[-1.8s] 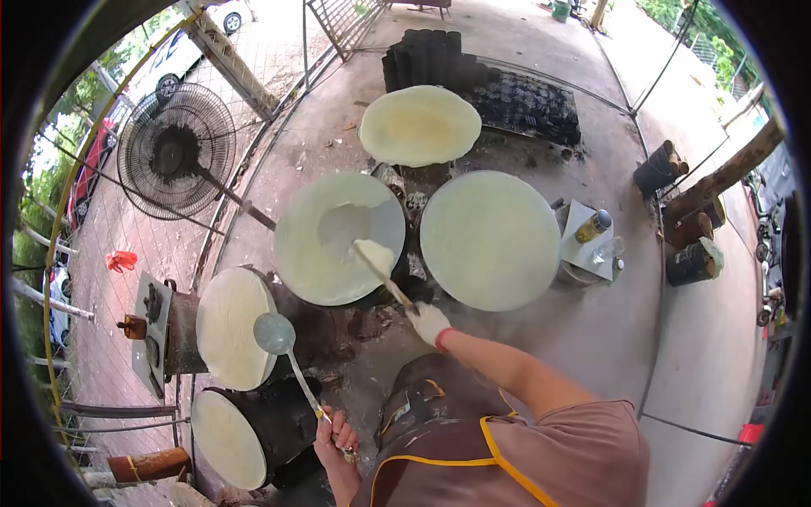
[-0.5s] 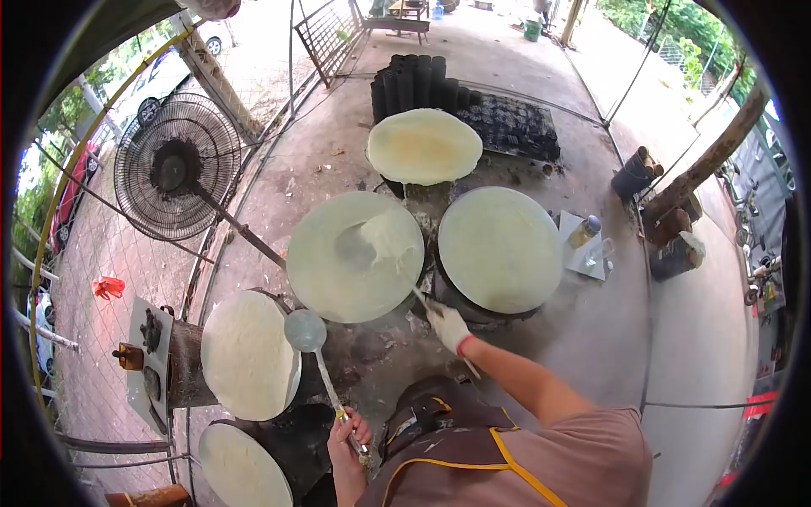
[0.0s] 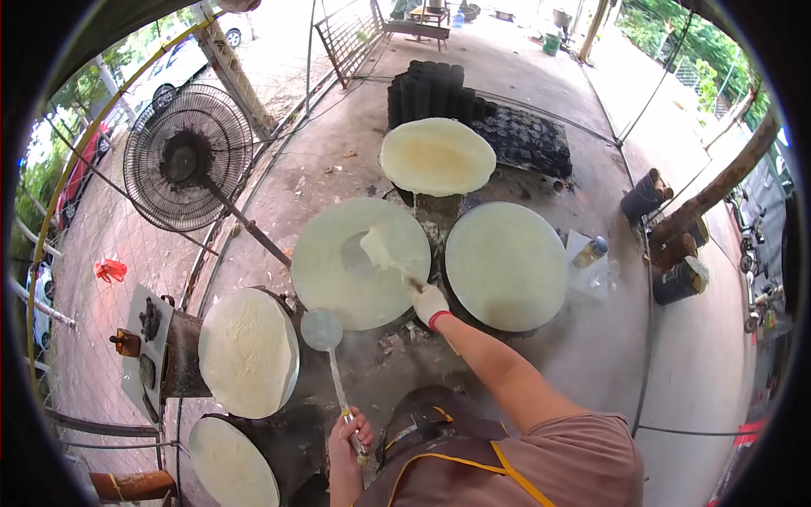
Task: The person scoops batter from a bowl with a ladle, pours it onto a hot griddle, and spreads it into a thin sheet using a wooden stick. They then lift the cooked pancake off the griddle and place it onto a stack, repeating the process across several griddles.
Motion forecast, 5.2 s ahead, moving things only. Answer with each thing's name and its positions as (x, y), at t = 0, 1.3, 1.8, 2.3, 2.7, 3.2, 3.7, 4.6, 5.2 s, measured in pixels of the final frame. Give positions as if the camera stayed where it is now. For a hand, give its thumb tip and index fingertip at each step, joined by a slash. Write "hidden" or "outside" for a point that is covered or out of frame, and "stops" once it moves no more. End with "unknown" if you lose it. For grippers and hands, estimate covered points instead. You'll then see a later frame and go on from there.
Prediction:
long-handled metal ladle: (333, 361) (352, 332) (339, 320) (269, 436) outside outside outside outside outside
long wooden spreading stick: (412, 280) (425, 279) (443, 319) (354, 364) (215, 419) (220, 445) (232, 422) (233, 429) outside
thin round cooked pancake: (233, 464) (233, 464) (233, 464) (233, 464) (233, 464) (233, 464) (233, 464) (233, 464) (227, 486)
left hand: (353, 420)/(353, 411) (378, 372)/(377, 375) (369, 365)/(373, 365) (307, 473)/(311, 468) outside outside outside outside outside
right hand: (412, 283)/(411, 276) (425, 286)/(420, 284) (430, 308)/(425, 306) (359, 382)/(357, 380) (230, 433)/(230, 424) (223, 449)/(218, 440) (237, 437)/(236, 421) (239, 442)/(233, 427) outside

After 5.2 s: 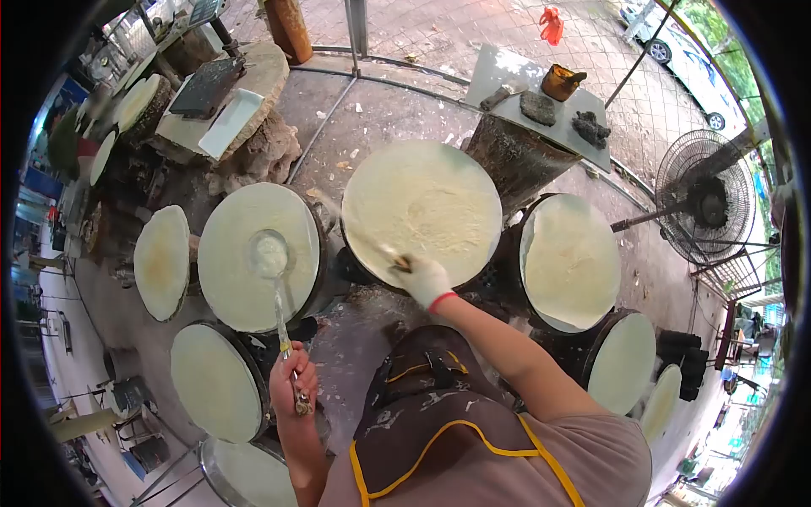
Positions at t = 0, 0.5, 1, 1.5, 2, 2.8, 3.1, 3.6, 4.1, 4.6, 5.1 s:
long-handled metal ladle: (279, 302) (251, 319) (232, 297) (283, 285) (318, 281) (536, 295) (551, 292) (528, 283) (509, 290) (577, 327) (637, 365)
long wooden spreading stick: (390, 256) (397, 177) (394, 268) (413, 266) (499, 253) (621, 297) (620, 306) (602, 321) (627, 314) (726, 398) (659, 416)
thin round cooked pancake: (421, 214) (431, 206) (443, 215) (430, 225) (424, 221) (568, 260) (571, 263) (566, 263) (595, 262) (687, 390) (669, 415)
left hand: (292, 352)/(296, 346) (264, 367)/(269, 359) (240, 339)/(247, 332) (278, 326)/(290, 321) (311, 328)/(323, 325) (520, 333)/(528, 332) (537, 330)/(543, 328) (513, 317)/(516, 316) (494, 321)/(499, 321) (562, 350)/(565, 351) (622, 389)/(621, 394)
right hand: (396, 269)/(404, 262) (413, 192)/(419, 192) (407, 276)/(407, 272) (420, 277)/(421, 272) (486, 260)/(489, 258) (615, 300)/(613, 301) (616, 308)/(617, 310) (602, 313)/(601, 319) (632, 299)/(629, 299) (715, 399)/(715, 397) (662, 416)/(661, 414)

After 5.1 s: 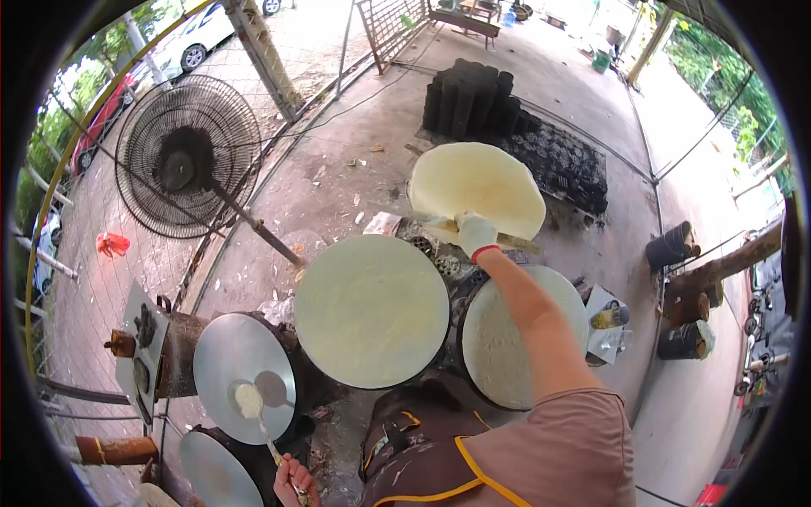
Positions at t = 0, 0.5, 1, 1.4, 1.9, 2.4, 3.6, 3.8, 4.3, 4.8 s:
long-handled metal ladle: (264, 430) (270, 447) outside outside outside outside outside outside hidden outside
long wooden spreading stick: (461, 229) (394, 281) (290, 432) (294, 425) (294, 425) outside outside outside hidden outside
thin round cooked pancake: (476, 190) (461, 199) stops
left hand: (281, 462)/(285, 467) (283, 477)/(288, 487) outside outside outside outside outside outside unknown
right hand: (461, 225)/(459, 224) (395, 292)/(394, 287) (292, 444)/(287, 440) (293, 438)/(289, 433) (296, 440)/(290, 434) outside/(316, 501) outside outside unknown

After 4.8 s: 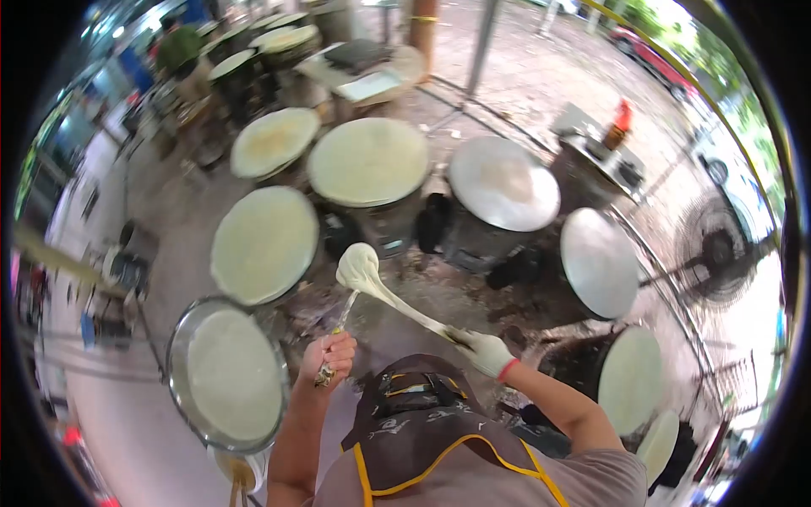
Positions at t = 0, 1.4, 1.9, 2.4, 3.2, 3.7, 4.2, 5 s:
long-handled metal ladle: (350, 303) (627, 246) (619, 227) (599, 212) (592, 186) (575, 202) (571, 242) (571, 266)
long wooden spreading stick: (446, 332) (623, 297) (608, 284) (620, 286) (631, 280) (615, 266) (622, 292) (627, 296)
left hand: (342, 333)/(331, 345) (605, 243)/(606, 241) (595, 224)/(597, 220) (569, 209)/(580, 202) (580, 210)/(579, 207) (567, 230)/(565, 226) (556, 275)/(555, 264) (549, 297)/(551, 287)
right hand: (455, 347)/(447, 330) (621, 299)/(619, 301) (607, 283)/(600, 287) (618, 279)/(615, 281) (625, 275)/(624, 275) (622, 272)/(614, 273) (630, 295)/(623, 297) (623, 297)/(617, 298)

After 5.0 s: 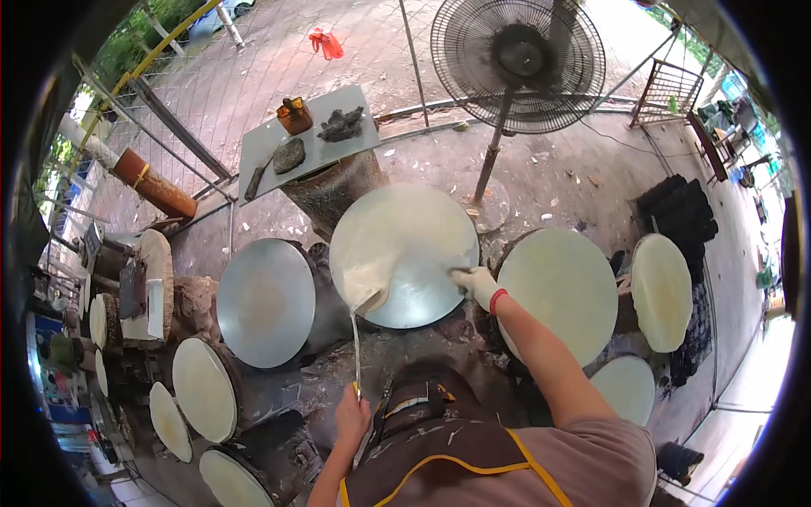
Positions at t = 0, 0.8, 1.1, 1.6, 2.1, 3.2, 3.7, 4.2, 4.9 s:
long-handled metal ladle: (356, 340) (216, 365) (214, 380) (244, 385) (323, 390) (353, 378) (380, 375) (367, 333) (363, 329)
long wooden spreading stick: (452, 270) (355, 351) (370, 344) (375, 353) (456, 341) (452, 302) (463, 293) (469, 327) (433, 336)
left hand: (363, 400)/(355, 390) (239, 419)/(239, 411) (238, 428)/(237, 421) (268, 437)/(266, 426) (336, 444)/(341, 435) (348, 426)/(352, 420) (374, 420)/(378, 417) (377, 376)/(372, 379) (360, 377)/(364, 379)
right hand: (445, 284)/(443, 284) (348, 357)/(355, 355) (360, 345)/(366, 344) (381, 369)/(386, 365) (458, 349)/(460, 347) (454, 316)/(454, 306) (461, 300)/(461, 294) (466, 332)/(461, 326) (436, 344)/(435, 334)

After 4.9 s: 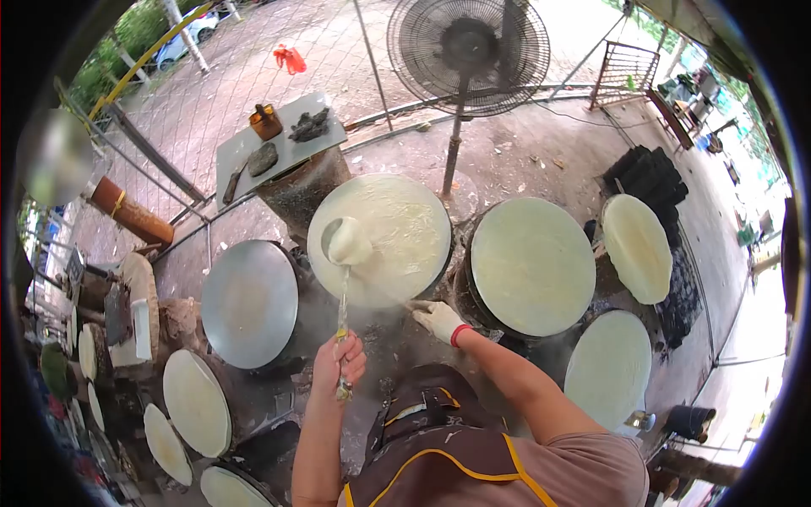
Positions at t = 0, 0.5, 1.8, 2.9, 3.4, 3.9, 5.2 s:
long-handled metal ladle: (345, 289) (214, 300) (200, 308) (179, 354) (190, 408) (206, 431) (219, 453)
long wooden spreading stick: (416, 305) (339, 303) (259, 297) (244, 284) (238, 312) (259, 297) (273, 379)
left hand: (346, 340)/(351, 341) (248, 348)/(246, 347) (205, 352)/(197, 334) (204, 389)/(199, 381) (219, 420)/(216, 417) (233, 439)/(231, 436) (243, 480)/(244, 472)
right hand: (419, 312)/(418, 305) (340, 312)/(342, 303) (260, 302)/(267, 298) (240, 303)/(246, 303) (239, 303)/(243, 306) (258, 291)/(264, 295) (272, 385)/(274, 378)

